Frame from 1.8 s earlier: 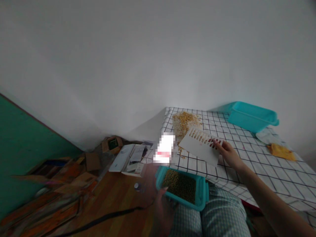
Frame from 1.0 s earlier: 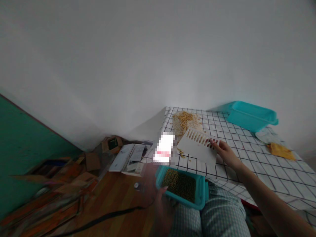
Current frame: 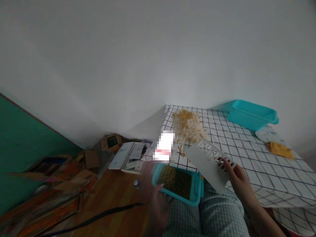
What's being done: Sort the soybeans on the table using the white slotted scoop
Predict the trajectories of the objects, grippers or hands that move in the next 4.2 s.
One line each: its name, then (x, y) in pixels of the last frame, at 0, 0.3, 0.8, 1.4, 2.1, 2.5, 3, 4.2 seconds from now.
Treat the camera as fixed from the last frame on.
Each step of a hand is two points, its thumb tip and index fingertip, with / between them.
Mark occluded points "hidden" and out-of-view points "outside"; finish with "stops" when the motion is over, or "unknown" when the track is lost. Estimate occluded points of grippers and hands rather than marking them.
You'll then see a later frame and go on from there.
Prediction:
white slotted scoop: (208, 165) (203, 170) (204, 156) (200, 154) (197, 155) (197, 159) (195, 164) (202, 137)
right hand: (224, 162)/(219, 163) (219, 168)/(214, 169) (219, 155)/(214, 157) (215, 153)/(210, 155) (212, 154)/(207, 156) (210, 155)/(206, 158) (210, 158)/(205, 162) (215, 134)/(209, 136)

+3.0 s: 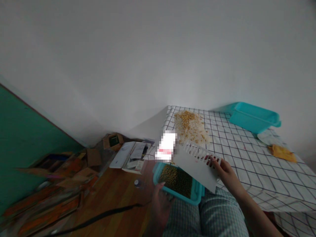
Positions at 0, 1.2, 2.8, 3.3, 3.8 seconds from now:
white slotted scoop: (197, 165) (203, 138) (209, 140) (214, 144) (218, 155)
teal container of beans: (178, 183) (178, 182) hidden hidden (184, 185)
right hand: (211, 159)/(206, 162) (217, 136)/(211, 137) (218, 150)/(212, 140) (228, 158)/(222, 148) (231, 169)/(225, 157)

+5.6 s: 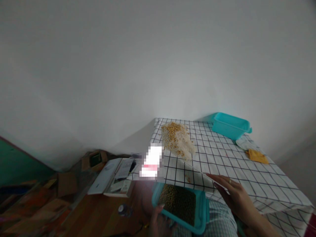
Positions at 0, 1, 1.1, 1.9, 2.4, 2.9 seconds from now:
white slotted scoop: (207, 178) (201, 172) (200, 172) (207, 183) (201, 194) (204, 193)
right hand: (217, 185)/(207, 174) (215, 181)/(206, 172) (215, 181)/(205, 172) (220, 188)/(209, 180) (221, 205)/(207, 194) (221, 201)/(209, 192)

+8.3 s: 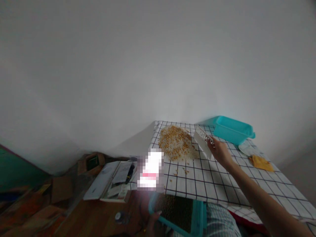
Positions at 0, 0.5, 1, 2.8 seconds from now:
white slotted scoop: (203, 141) (200, 149) (206, 150) (204, 194)
right hand: (208, 141)/(206, 136) (204, 150)/(201, 142) (212, 156)/(211, 148) (221, 206)/(209, 195)

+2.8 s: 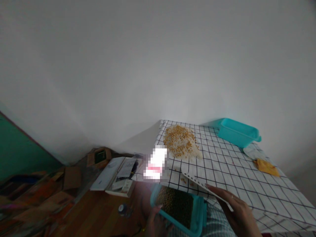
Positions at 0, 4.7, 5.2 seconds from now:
white slotted scoop: (205, 188) (208, 160) (210, 172)
left hand: (162, 206)/(162, 206) (167, 205)/(168, 204) (167, 206)/(167, 205)
right hand: (220, 200)/(210, 189) (219, 169)/(217, 161) (223, 186)/(218, 174)

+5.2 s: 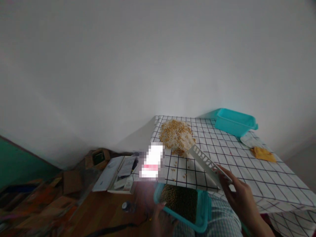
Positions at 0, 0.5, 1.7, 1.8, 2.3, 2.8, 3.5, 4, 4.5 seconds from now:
white slotted scoop: (207, 166) (206, 169) (192, 169) (192, 170) (184, 173) (190, 184) (204, 146) (198, 149) (194, 149)
right hand: (221, 179)/(216, 167) (219, 182)/(212, 170) (203, 176)/(192, 166) (203, 177)/(193, 167) (202, 180)/(189, 174) (214, 196)/(200, 188) (216, 150)/(214, 148) (209, 153)/(207, 150) (205, 152)/(202, 148)

